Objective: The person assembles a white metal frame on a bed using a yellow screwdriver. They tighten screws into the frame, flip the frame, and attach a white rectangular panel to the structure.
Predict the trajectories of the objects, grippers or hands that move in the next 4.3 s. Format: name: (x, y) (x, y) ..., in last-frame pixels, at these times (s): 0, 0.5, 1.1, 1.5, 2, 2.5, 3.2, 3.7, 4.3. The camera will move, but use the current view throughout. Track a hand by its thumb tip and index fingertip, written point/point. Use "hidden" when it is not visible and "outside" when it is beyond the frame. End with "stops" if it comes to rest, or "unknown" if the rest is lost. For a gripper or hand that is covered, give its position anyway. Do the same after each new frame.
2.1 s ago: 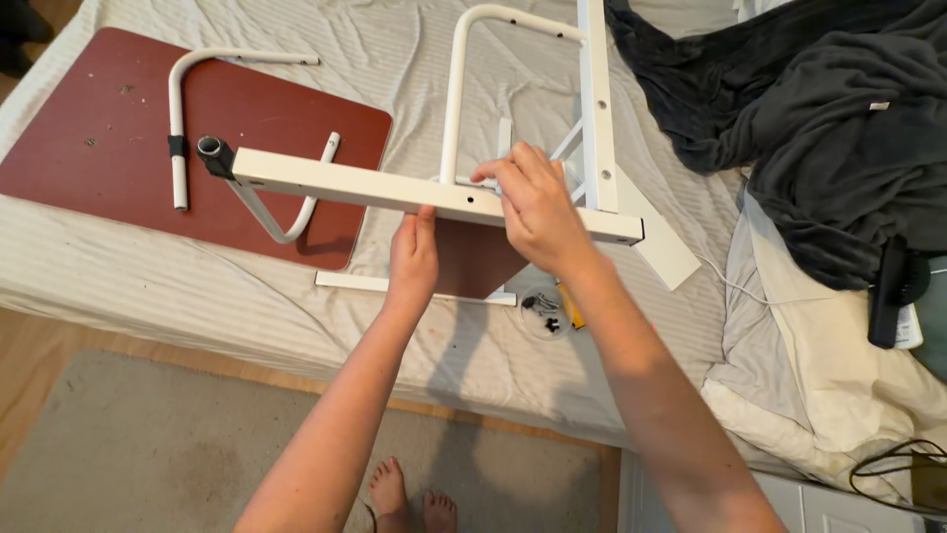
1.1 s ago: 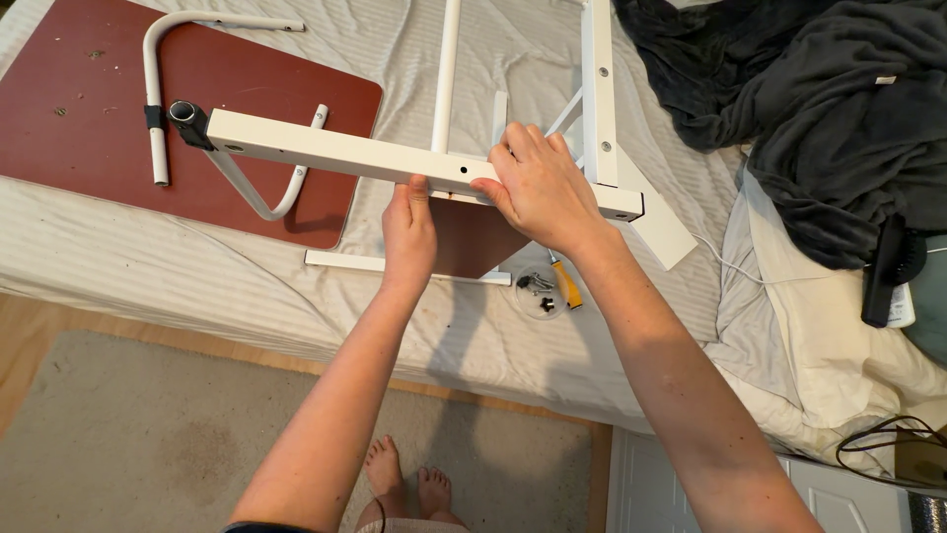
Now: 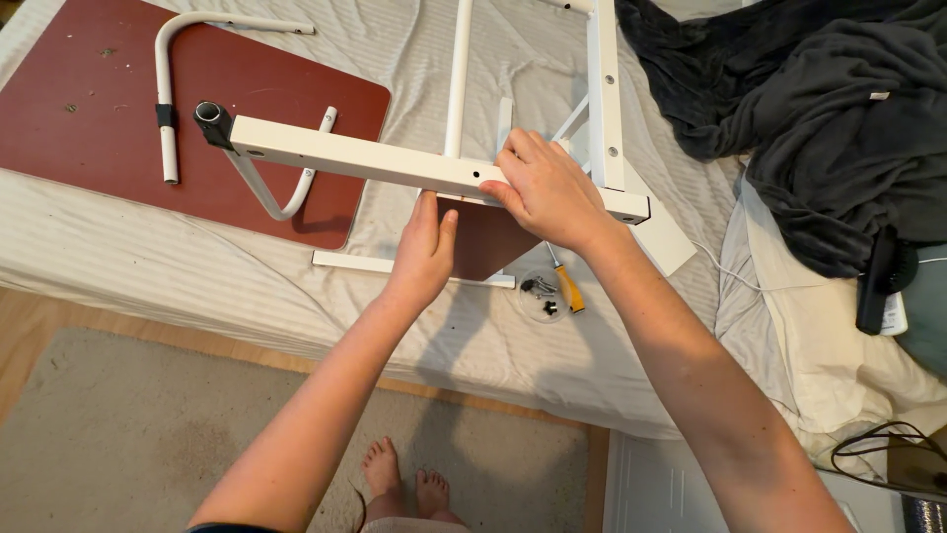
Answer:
left hand: (451, 210)/(441, 171) (441, 187)/(455, 173) (439, 156)/(457, 160) (433, 163)/(448, 156) (437, 155)/(460, 160) (430, 160)/(462, 150) (461, 169)/(462, 156) (443, 159)/(464, 156) (441, 164)/(469, 171)
right hand: (483, 187)/(512, 177) (483, 184)/(513, 177) (481, 184)/(510, 177) (478, 185)/(511, 176) (481, 194)/(505, 179) (470, 192)/(500, 177) (468, 201)/(501, 183) (530, 142)/(509, 124) (502, 143)/(501, 136)

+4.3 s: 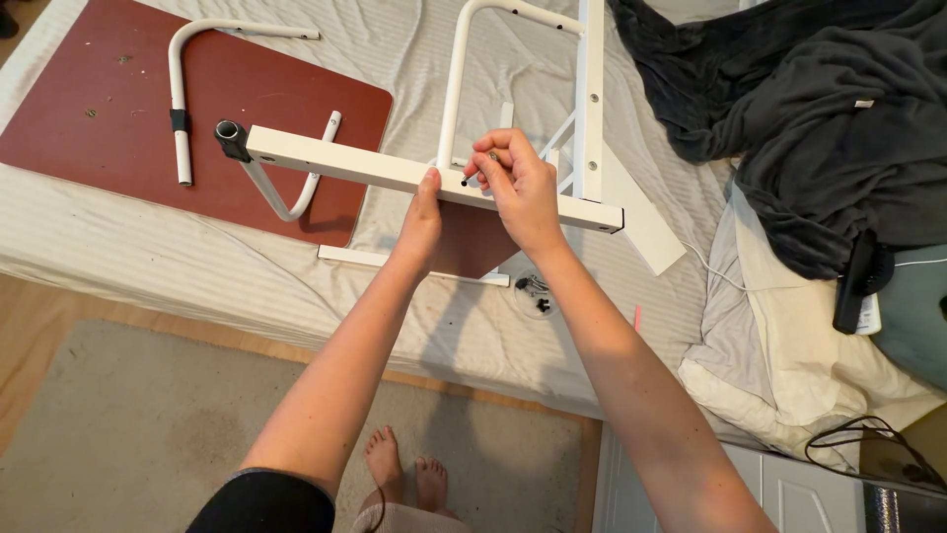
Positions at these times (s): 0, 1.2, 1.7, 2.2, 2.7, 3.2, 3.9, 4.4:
left hand: (428, 171)/(456, 176) (430, 173)/(454, 175) (429, 173)/(458, 179) (432, 174)/(459, 181) (444, 179)/(469, 192) (439, 181)/(465, 193) (432, 180)/(446, 188) (433, 178)/(448, 189)
right hand: (478, 155)/(478, 149) (461, 170)/(461, 163) (468, 175)/(467, 168) (470, 169)/(470, 161) (474, 172)/(477, 162) (468, 169)/(476, 165) (468, 176)/(476, 169) (474, 179)/(476, 161)

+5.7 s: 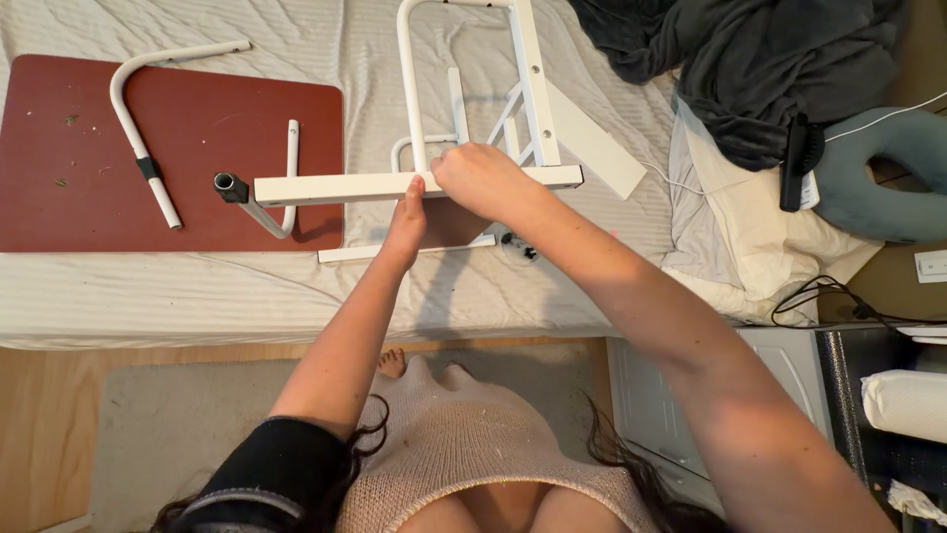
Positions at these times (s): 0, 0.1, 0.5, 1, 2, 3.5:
left hand: (413, 180)/(431, 181) (414, 180)/(431, 185) (413, 181)/(428, 184) (416, 181)/(430, 187) (411, 209)/(398, 209) (438, 172)/(445, 171)
right hand: (453, 179)/(455, 176) (454, 182)/(455, 178) (458, 182)/(452, 178) (446, 182)/(453, 179) (437, 183)/(454, 177) (587, 145)/(584, 147)

